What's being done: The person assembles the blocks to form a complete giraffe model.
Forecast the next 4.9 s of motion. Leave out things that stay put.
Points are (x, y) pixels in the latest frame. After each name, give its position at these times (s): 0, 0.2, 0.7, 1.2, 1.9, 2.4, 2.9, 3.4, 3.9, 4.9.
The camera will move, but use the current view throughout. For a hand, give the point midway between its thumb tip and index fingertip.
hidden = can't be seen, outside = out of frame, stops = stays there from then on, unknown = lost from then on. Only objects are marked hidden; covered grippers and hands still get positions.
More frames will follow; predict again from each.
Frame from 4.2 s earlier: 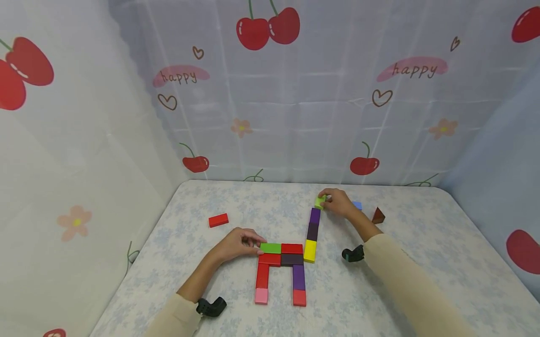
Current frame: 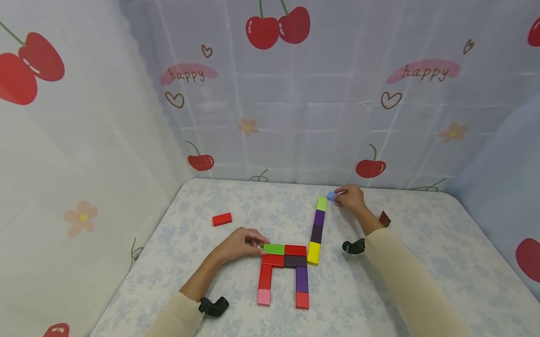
brown triangular block: (385, 219) (385, 219) (385, 219) (385, 219) (385, 219) (385, 219) (382, 221) (378, 220) (379, 219) (369, 213)
right hand: (337, 194) (335, 194) (330, 193) (330, 194) (341, 188) (374, 192) (388, 216) (381, 217) (384, 220) (373, 213)

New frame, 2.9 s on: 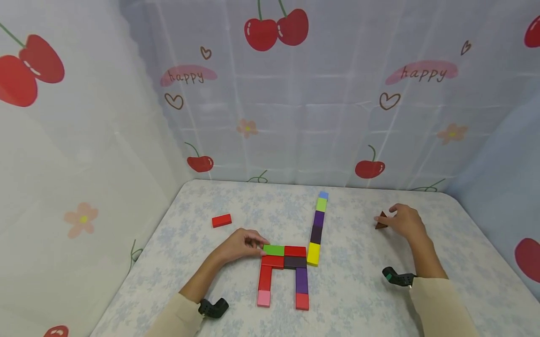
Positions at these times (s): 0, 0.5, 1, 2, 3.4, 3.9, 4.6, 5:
brown triangular block: (381, 221) (377, 220) (378, 220) (368, 213) (337, 198) stops
right hand: (387, 216) (381, 217) (383, 220) (373, 214) (342, 199) stops

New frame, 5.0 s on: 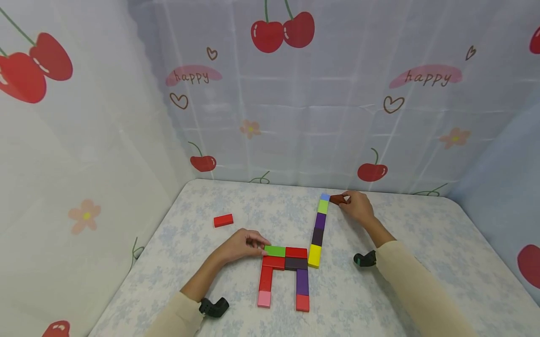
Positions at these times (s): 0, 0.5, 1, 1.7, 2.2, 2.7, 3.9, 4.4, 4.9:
left hand: (270, 250) (270, 250) (270, 250) (270, 250) (271, 250) (271, 250) (240, 220) (226, 216) (224, 217)
right hand: (344, 201) (344, 201) (351, 209) (341, 227) (327, 246) (321, 253) stops

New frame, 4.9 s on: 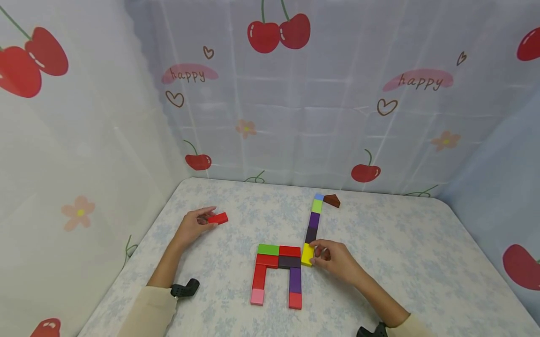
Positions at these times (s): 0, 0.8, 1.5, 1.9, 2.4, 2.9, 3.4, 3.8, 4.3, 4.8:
red rectangular block: (218, 219) (218, 219) (226, 220) (232, 232) (238, 248) (240, 252) (243, 251) stops
left hand: (219, 216) (218, 222) (226, 223) (232, 234) (239, 249) (242, 251) (244, 252) (246, 251) stops

